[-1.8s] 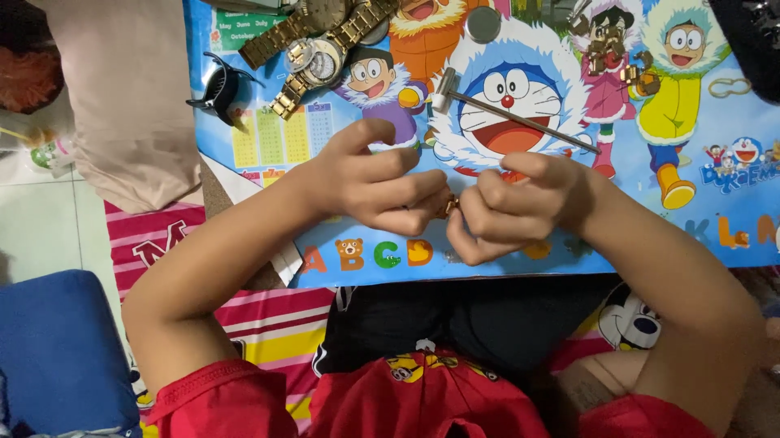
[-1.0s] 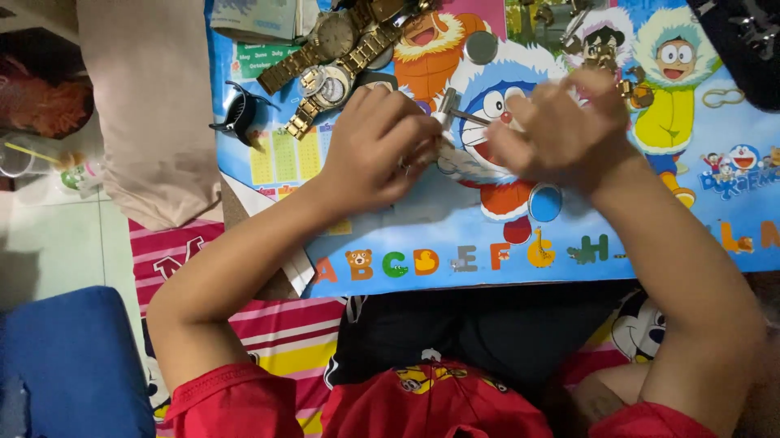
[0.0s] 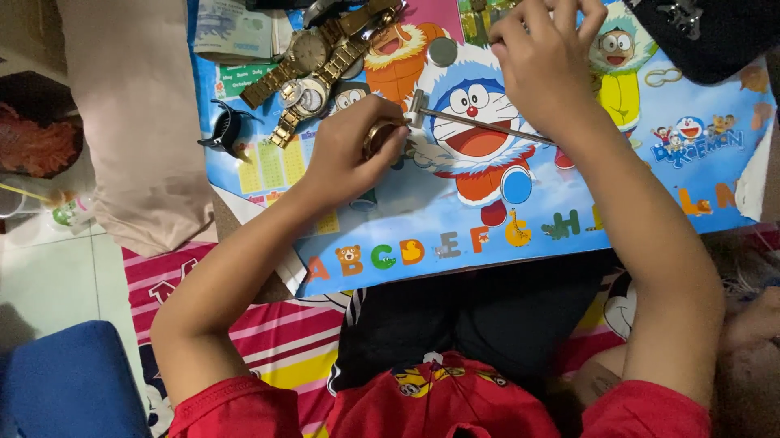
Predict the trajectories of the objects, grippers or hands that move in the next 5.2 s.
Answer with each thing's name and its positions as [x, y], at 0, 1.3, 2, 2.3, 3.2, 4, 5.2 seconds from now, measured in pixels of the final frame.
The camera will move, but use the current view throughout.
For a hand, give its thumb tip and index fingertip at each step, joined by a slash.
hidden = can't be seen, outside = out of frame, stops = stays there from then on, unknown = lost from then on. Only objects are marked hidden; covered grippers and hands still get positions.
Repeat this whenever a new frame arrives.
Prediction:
gold watch case: [381, 137] [394, 149] [396, 145] [393, 149] [387, 146] [379, 136] [398, 145]
left hand: [404, 133]/[400, 123] [416, 148]/[414, 139] [420, 146]/[423, 135] [415, 146]/[422, 136] [414, 148]/[411, 136] [405, 141]/[403, 131] [418, 148]/[409, 139]
right hand: [497, 35]/[495, 36] [475, 79]/[470, 75] [434, 124]/[431, 130] [418, 159]/[409, 162] [435, 144]/[423, 131] [424, 139]/[412, 130] [430, 134]/[432, 131]

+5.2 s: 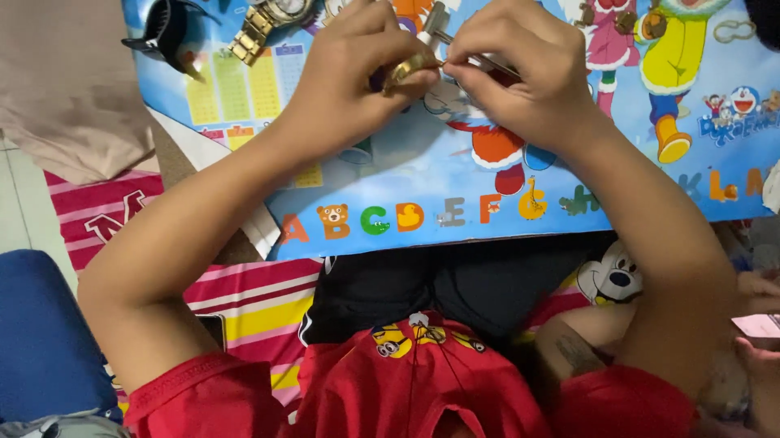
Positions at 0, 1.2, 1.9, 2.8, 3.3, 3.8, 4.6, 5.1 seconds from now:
gold watch case: [408, 72] [404, 68] [392, 66] [389, 66] [383, 67] [388, 58] [385, 56] [391, 63]
left hand: [434, 79]/[425, 65] [426, 81]/[427, 57] [420, 83]/[426, 62] [415, 76]/[411, 62] [412, 75]/[403, 62] [419, 65]/[417, 55] [418, 62]/[414, 50] [425, 68]/[420, 56]
right hand: [449, 62]/[457, 57] [445, 78]/[461, 10] [441, 81]/[452, 12] [444, 67]/[443, 33] [438, 70]/[434, 52] outside outside outside

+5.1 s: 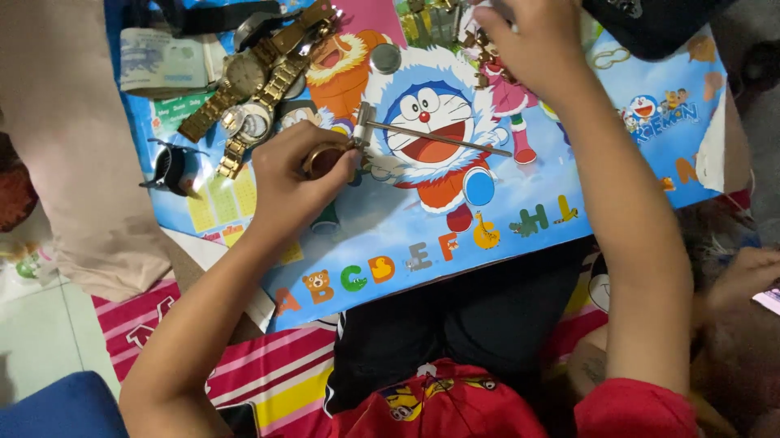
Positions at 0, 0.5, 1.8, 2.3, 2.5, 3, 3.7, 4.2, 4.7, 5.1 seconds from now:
gold watch case: [327, 159] [322, 156] [326, 163] [325, 162] [326, 159] [331, 161] [316, 189] [332, 185] [333, 163] [327, 165]
left hand: [354, 156]/[349, 148] [351, 155]/[347, 146] [353, 160]/[349, 151] [353, 159]/[349, 152] [355, 159]/[352, 150] [359, 158]/[354, 148] [347, 183]/[338, 180] [353, 182]/[344, 176] [356, 166]/[353, 151] [350, 159]/[346, 149]
right hand: [482, 9]/outside outside/[521, 10] [498, 26]/[501, 24] outside/[535, 36] outside [461, 48]/[444, 25] [380, 160]/[369, 152] [375, 165]/[368, 162] [374, 143]/[370, 143] [366, 144]/[365, 146]

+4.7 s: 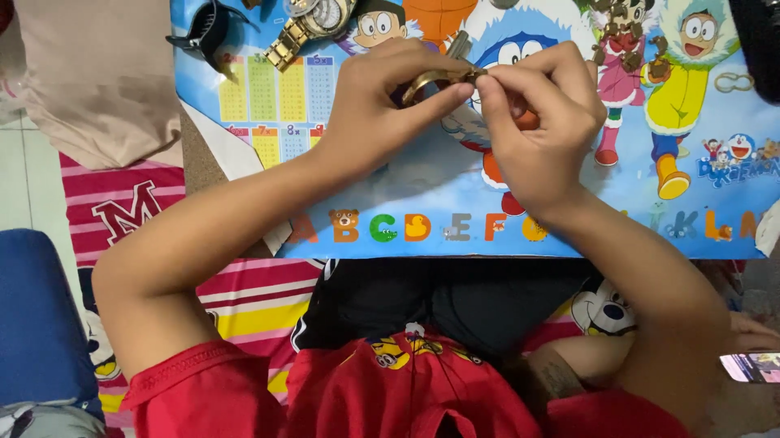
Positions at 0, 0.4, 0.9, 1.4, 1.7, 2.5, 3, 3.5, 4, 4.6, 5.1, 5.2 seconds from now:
gold watch case: [433, 85] [425, 84] [428, 85] [432, 85] [433, 83] [429, 89] [439, 81] [449, 66] [460, 69] [471, 68] [462, 80] [456, 81]
left hand: [464, 98]/[465, 78] [460, 86]/[457, 72] [462, 92]/[458, 78] [466, 97]/[463, 78] [465, 96]/[460, 79] [466, 101]/[459, 92] [467, 93]/[469, 73] [449, 64]/[436, 44] [457, 86]/[440, 41] [462, 67]/[442, 52] [485, 109]/[473, 54] [480, 109]/[475, 60]

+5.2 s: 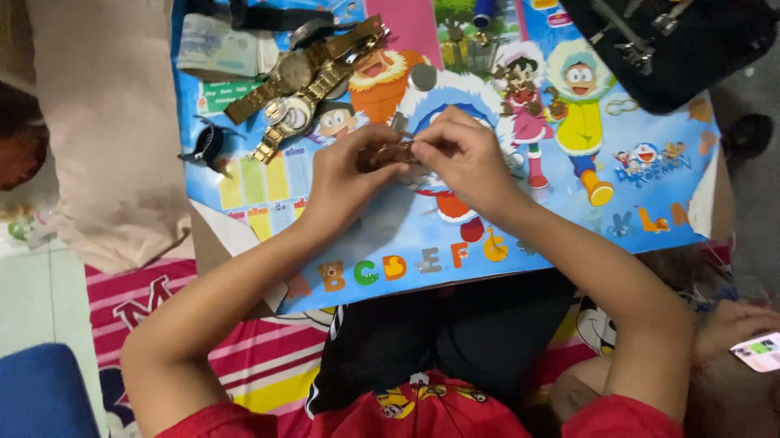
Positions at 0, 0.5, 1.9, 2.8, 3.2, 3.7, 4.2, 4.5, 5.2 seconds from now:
gold watch case: [388, 155] [374, 154] [378, 157] [386, 176] stops
left hand: [412, 171]/[399, 138] [400, 162]/[395, 142] [401, 156]/[369, 153] [408, 181]/[369, 174] [408, 184]/[368, 176] stops
right hand: [414, 147]/[412, 147] [413, 144]/[411, 144] [410, 140]/[405, 145] [418, 150]/[419, 140] [436, 131]/[434, 129] [435, 138]/[433, 131] [428, 157]/[423, 139] [421, 158]/[425, 143] [419, 171]/[415, 159]

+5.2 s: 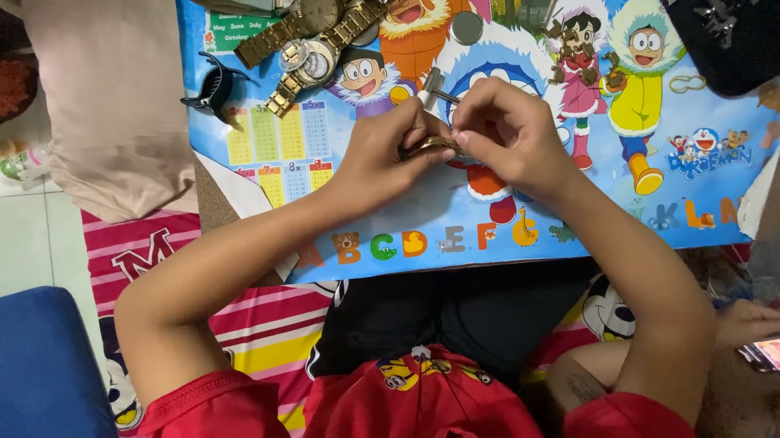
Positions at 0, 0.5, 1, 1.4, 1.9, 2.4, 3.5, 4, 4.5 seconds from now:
gold watch case: [429, 146] [433, 145] [433, 144] [430, 143] [428, 142] [426, 142] [427, 131] [429, 137] [384, 101]
small metal hammer: [444, 95] [444, 95] [444, 95] [444, 95] [444, 95] [444, 95] [444, 95] [444, 95] [456, 117]
left hand: [446, 156]/[405, 147] [448, 154]/[407, 147] [446, 154]/[406, 145] [444, 152]/[405, 145] [443, 153]/[405, 146] [445, 148]/[405, 143] [433, 134]/[397, 129] [440, 142]/[402, 138] [402, 106]/[380, 102]
right hand: [463, 140]/[462, 127] [460, 130]/[458, 132] [464, 127]/[458, 133] [472, 125]/[454, 132] [455, 136]/[461, 127] [444, 150]/[447, 132] [450, 141]/[455, 119] [455, 139]/[458, 127] [478, 116]/[476, 112]

